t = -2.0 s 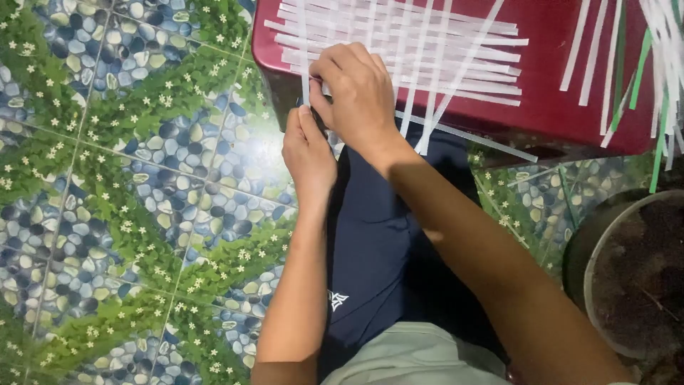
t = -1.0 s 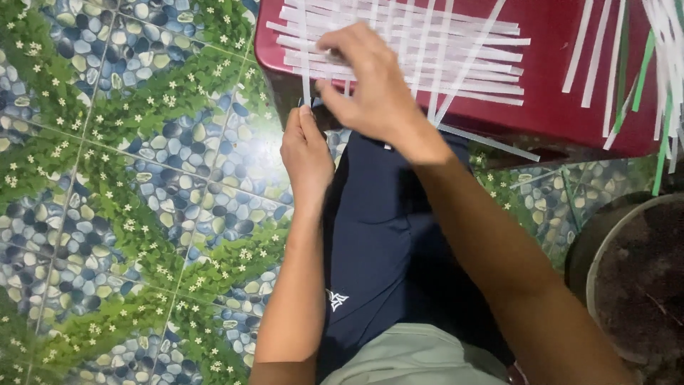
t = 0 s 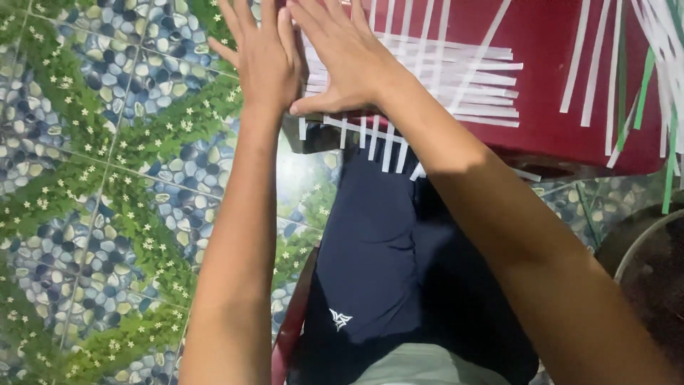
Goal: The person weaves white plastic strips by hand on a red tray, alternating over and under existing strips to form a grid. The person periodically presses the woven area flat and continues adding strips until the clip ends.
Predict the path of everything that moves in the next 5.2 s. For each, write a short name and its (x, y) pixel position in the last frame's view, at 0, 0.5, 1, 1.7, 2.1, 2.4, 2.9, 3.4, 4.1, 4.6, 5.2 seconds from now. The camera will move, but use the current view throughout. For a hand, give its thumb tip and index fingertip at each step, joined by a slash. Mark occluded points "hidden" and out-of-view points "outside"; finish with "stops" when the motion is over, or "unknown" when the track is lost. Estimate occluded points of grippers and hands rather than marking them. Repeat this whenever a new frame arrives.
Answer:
white plastic strip: (302, 128) (302, 128) (302, 128) (302, 128) (302, 128) (302, 128) (302, 128) (321, 25) stops
left hand: (280, 11)/outside (288, 22)/outside (289, 24)/outside (287, 24)/outside (289, 21)/outside stops
right hand: (292, 113)/(288, 3) (296, 116)/(300, 10) (299, 117)/(310, 16) (320, 185)/(313, 170) (331, 154)/(319, 150) (318, 171)/(309, 165) (301, 124)/(311, 115) (302, 102)/(302, 113) (304, 108)/(308, 121) (303, 110)/(306, 117) (303, 127)/(305, 127)

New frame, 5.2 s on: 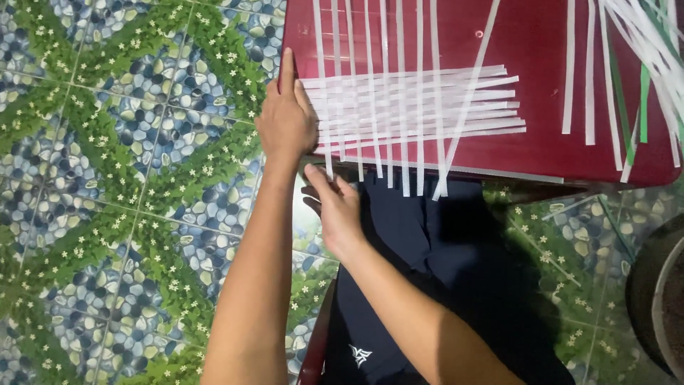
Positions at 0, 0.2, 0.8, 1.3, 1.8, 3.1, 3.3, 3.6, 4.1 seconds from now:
right hand: (311, 169)/(313, 168) (312, 187)/(313, 182) (328, 209)/(327, 196) (370, 187)/(354, 190) (357, 197)/(349, 206) (336, 191)/(321, 192) (343, 203)/(333, 196) (356, 214)/(350, 198) (357, 222)/(354, 207)

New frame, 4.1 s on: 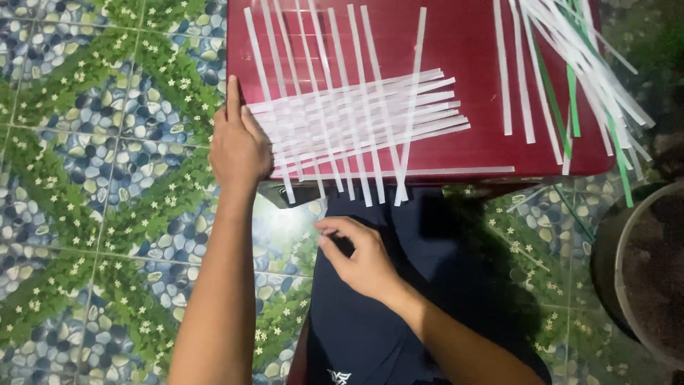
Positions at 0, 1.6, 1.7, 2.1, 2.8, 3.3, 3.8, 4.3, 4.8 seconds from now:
white plastic strip: (269, 106) hidden (338, 325) (540, 150) hidden hidden hidden hidden hidden
white plastic strip: (405, 172) (405, 172) (405, 172) (405, 172) (405, 172) (393, 171) (393, 168) (385, 171) (363, 167)

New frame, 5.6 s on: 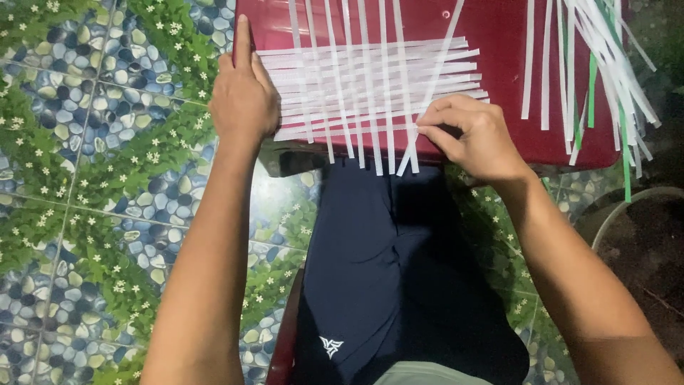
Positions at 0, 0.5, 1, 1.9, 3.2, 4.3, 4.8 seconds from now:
woven white strip mat: (356, 83) (356, 83) (356, 83) (354, 84) (342, 85) (337, 88) (337, 86)
left hand: (253, 55)/(238, 17) (254, 55)/(238, 15) (252, 54)/(237, 15) (251, 52)/(240, 15) (283, 62)/(268, 20) (282, 64)/(273, 21) (283, 64)/(274, 19)
right hand: (418, 133)/(416, 124) (381, 150)/(381, 73) (366, 138)/(360, 42) (368, 122)/(361, 60) (297, 138)/(274, 26) (321, 138)/(297, 27) (328, 140)/(307, 16)

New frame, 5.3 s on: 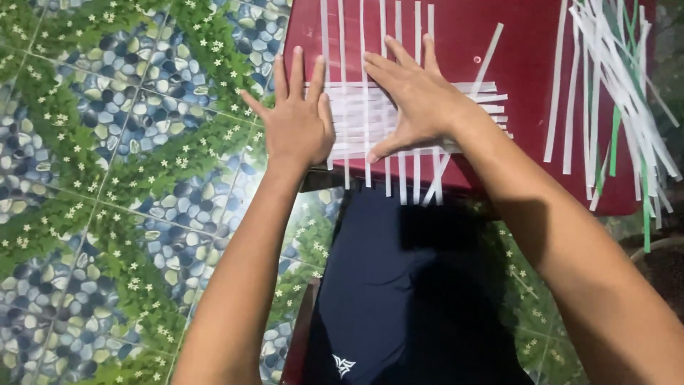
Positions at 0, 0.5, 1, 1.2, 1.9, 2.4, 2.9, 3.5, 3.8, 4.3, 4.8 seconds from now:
right hand: (368, 165)/(359, 63) (363, 166)/(355, 62) (333, 167)/(324, 68) (343, 172)/(336, 64) (372, 167)/(365, 58) (379, 168)/(378, 69) (386, 166)/(384, 76) (391, 167)/(389, 88) (406, 163)/(400, 74) (398, 164)/(393, 78) (421, 159)/(418, 72)

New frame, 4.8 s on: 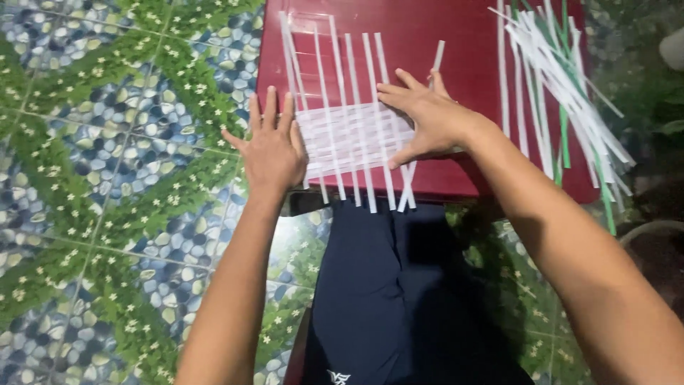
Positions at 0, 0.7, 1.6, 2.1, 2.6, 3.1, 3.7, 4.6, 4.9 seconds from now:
woven white strip mat: (343, 139) (346, 136) (346, 137) (344, 138) (347, 136) (350, 136) (360, 138) stops
white plastic strip: (437, 62) (437, 62) (421, 126) (414, 124) (400, 126) (402, 126) stops
left hand: (295, 123)/(290, 91) (297, 122)/(290, 91) (296, 122)/(290, 91) (295, 121)/(290, 92) (296, 122)/(290, 91) (295, 120)/(291, 91) (296, 124)/(294, 96) (245, 247)/(270, 236) (348, 266)/(329, 248)
right hand: (388, 169)/(376, 93) (400, 167)/(390, 87) (420, 163)/(430, 75) (415, 165)/(415, 86) (408, 169)/(394, 88) (412, 168)/(396, 87) (402, 136)/(408, 94) (442, 123)/(461, 72) (513, 198)/(539, 156)

